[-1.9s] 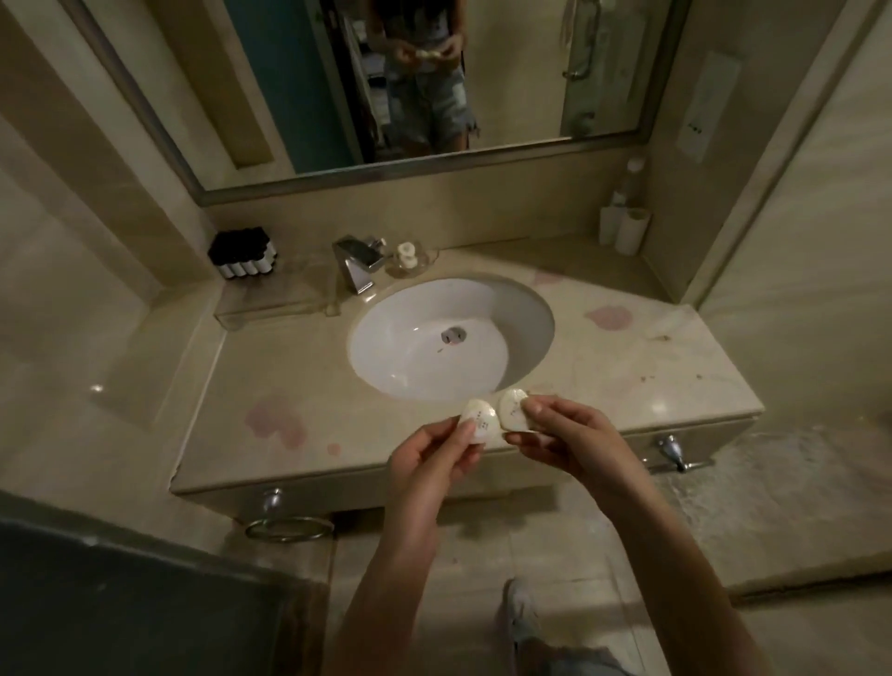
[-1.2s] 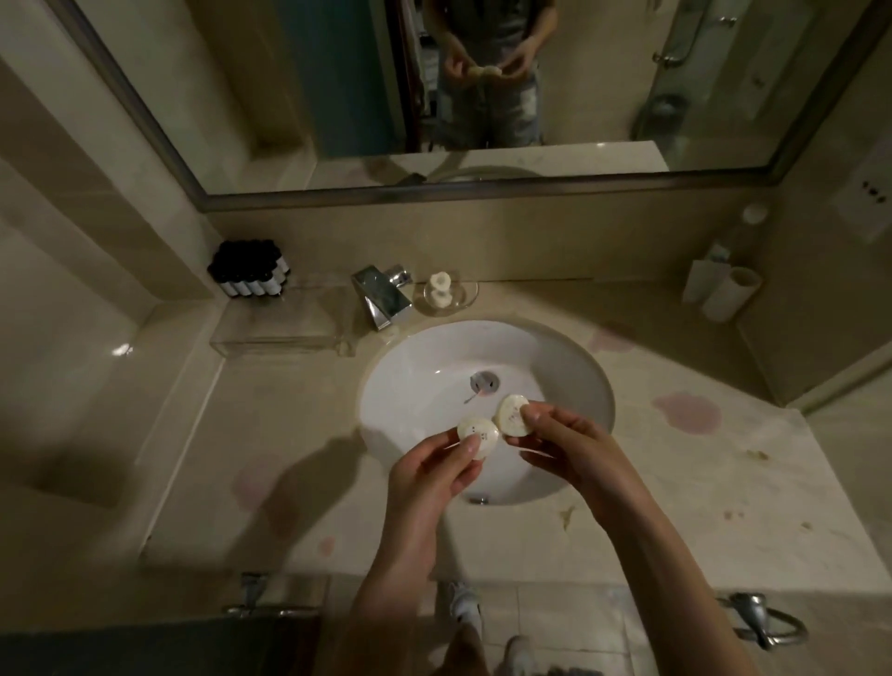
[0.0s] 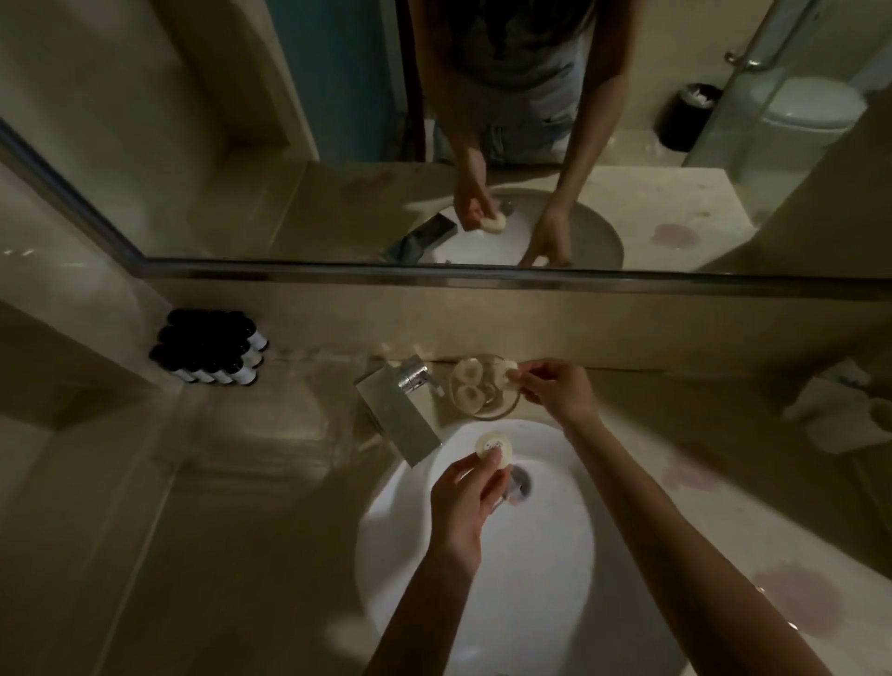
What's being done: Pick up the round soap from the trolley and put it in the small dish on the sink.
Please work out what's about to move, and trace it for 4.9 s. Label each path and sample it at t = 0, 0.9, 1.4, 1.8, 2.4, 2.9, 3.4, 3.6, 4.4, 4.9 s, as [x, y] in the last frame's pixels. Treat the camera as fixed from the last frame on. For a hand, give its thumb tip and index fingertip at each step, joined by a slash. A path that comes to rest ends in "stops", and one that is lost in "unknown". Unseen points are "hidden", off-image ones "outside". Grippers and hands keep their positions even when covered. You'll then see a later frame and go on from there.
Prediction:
small white wrapped soap: [495, 447] [490, 410] [501, 405] [498, 398] stops
left hand: [499, 455]/[500, 454] [503, 419]/[501, 417] [508, 424]/[509, 420] [482, 420]/[464, 412] [485, 406]/[457, 382] [477, 407]/[459, 384] [489, 428]/[465, 394] [508, 453]/[500, 426] [556, 611]/[561, 579] outside/[521, 660]
right hand: [511, 374]/[515, 372] [505, 357]/[507, 355] [507, 399]/[507, 394] [500, 385]/[499, 378] [500, 387]/[495, 360] [501, 388]/[496, 366] [513, 397]/[512, 371] [530, 424]/[527, 398] [651, 589]/[643, 554] outside/[626, 634]

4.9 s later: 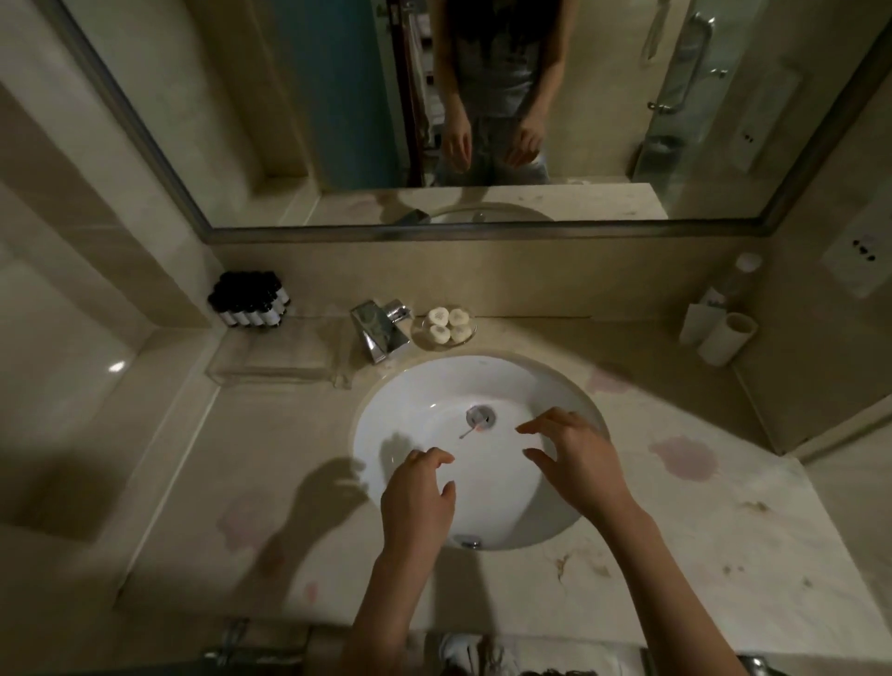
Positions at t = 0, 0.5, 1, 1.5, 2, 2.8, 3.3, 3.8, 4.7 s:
left hand: [450, 473]/[452, 448] [412, 531]/[407, 502] outside outside unknown
right hand: [526, 450]/[520, 427] [473, 492]/[466, 478] [341, 666]/[328, 661] outside unknown

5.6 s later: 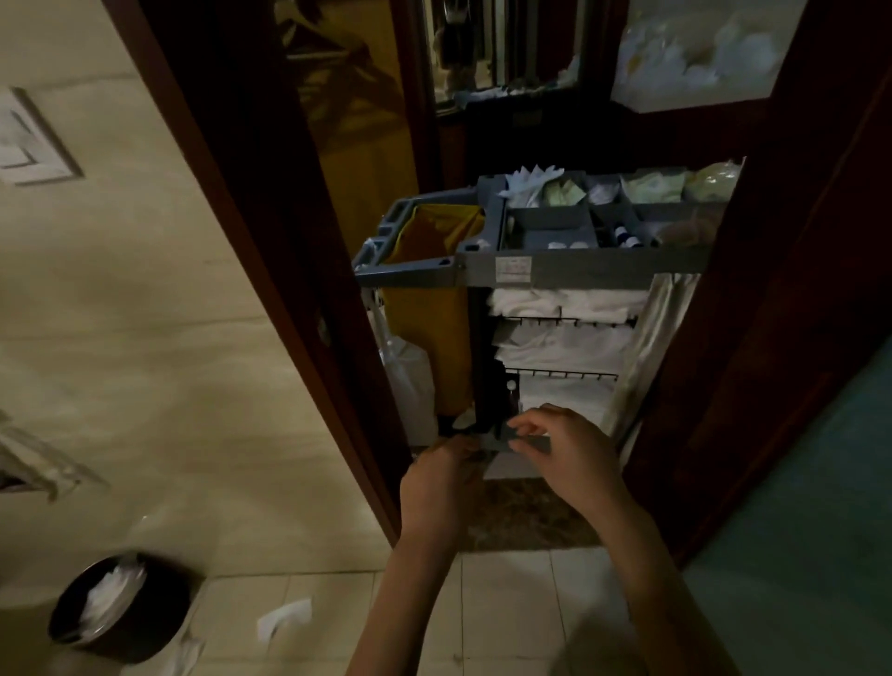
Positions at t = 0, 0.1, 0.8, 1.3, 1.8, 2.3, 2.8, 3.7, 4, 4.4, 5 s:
white heart-shaped soap: [556, 247] [556, 247] [556, 247] [556, 247] [556, 247] [556, 247] [555, 224] [491, 177] [440, 225] [422, 320] outside
left hand: [476, 455]/[483, 435] [484, 446]/[494, 427] [557, 350]/[561, 340] [567, 265]/[570, 255] [535, 240]/[534, 228] [556, 246]/[554, 239] [559, 231]/[552, 220] [501, 180]/[482, 172] [454, 225]/[430, 221] [441, 308]/[417, 316] [573, 665]/outside
right hand: [509, 440]/[505, 423] [518, 434]/[514, 418] [577, 350]/[573, 344] [590, 262]/[588, 256] [564, 231]/[563, 227] [560, 243]/[558, 242] [560, 228]/[554, 218] [501, 178]/[490, 174] [450, 223]/[434, 220] [430, 307]/[407, 312] outside

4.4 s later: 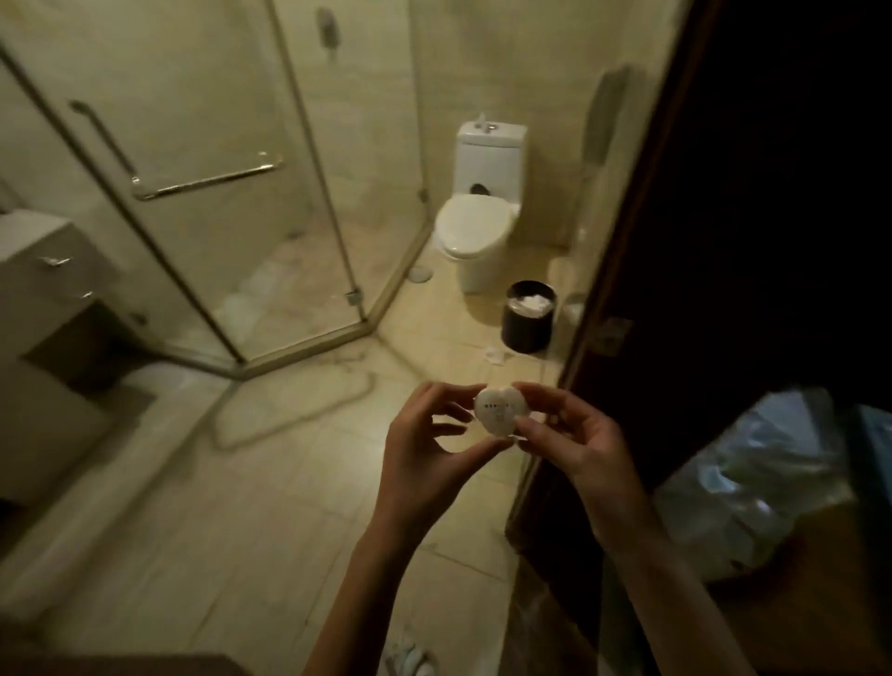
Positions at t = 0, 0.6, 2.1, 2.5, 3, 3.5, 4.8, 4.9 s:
white heart-shaped soap: [500, 410] [91, 405] outside outside outside outside outside outside
left hand: [515, 438]/[488, 393] [114, 419]/[67, 392] outside outside outside outside outside outside
right hand: [518, 421]/[514, 388] [108, 408]/[94, 378] outside outside outside outside outside outside

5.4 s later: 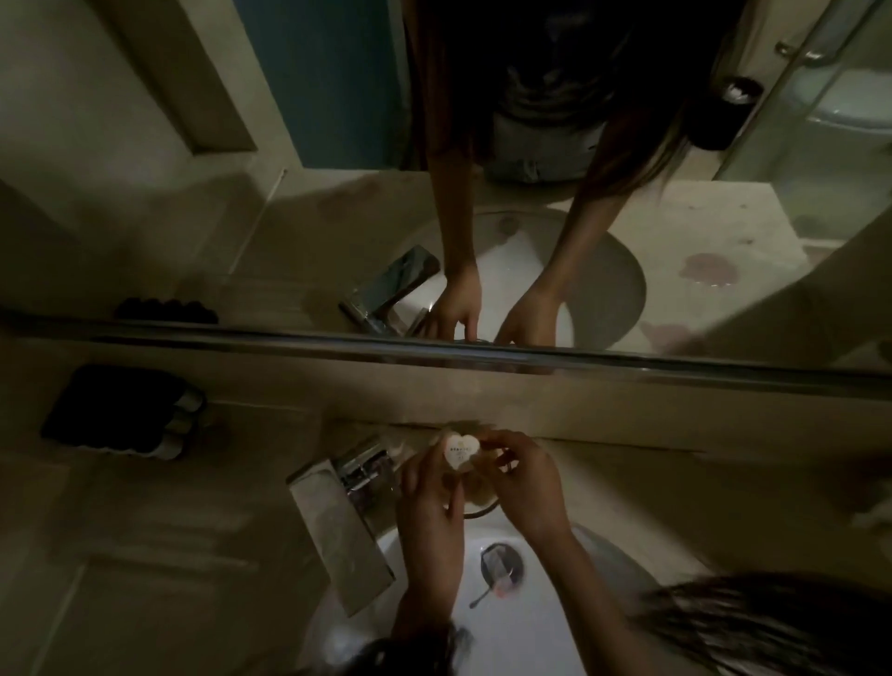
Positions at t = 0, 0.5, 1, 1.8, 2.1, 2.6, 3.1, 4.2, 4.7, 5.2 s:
white heart-shaped soap: [461, 450] [459, 465] [460, 466] [471, 496] [471, 496] [471, 496] hidden hidden hidden hidden
left hand: [466, 487]/[447, 448] [466, 495]/[449, 455] [472, 502]/[446, 457] outside outside outside unknown
right hand: [475, 458]/[472, 441] [475, 466]/[473, 452] [484, 476]/[481, 450] outside outside outside unknown

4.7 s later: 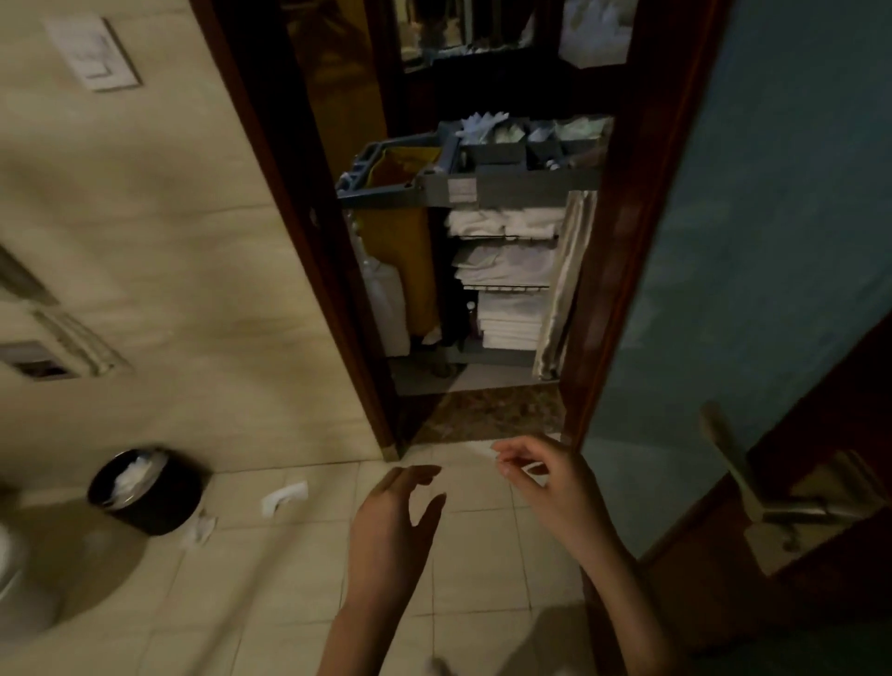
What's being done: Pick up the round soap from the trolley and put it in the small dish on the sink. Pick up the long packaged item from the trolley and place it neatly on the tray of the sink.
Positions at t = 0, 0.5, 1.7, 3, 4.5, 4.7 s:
long white paper packet: hidden [478, 128] [478, 128] [478, 128] [473, 120] [468, 112]
left hand: [446, 500]/[444, 470] [415, 346]/[418, 328] [430, 206]/[434, 200] [449, 145]/[452, 136] [460, 132]/[460, 125] [464, 125]/[458, 119]
right hand: [498, 467]/[492, 452] [453, 331]/[447, 320] [457, 198]/[453, 191] [464, 139]/[462, 133] [471, 122]/[474, 118] [464, 114]/[468, 112]

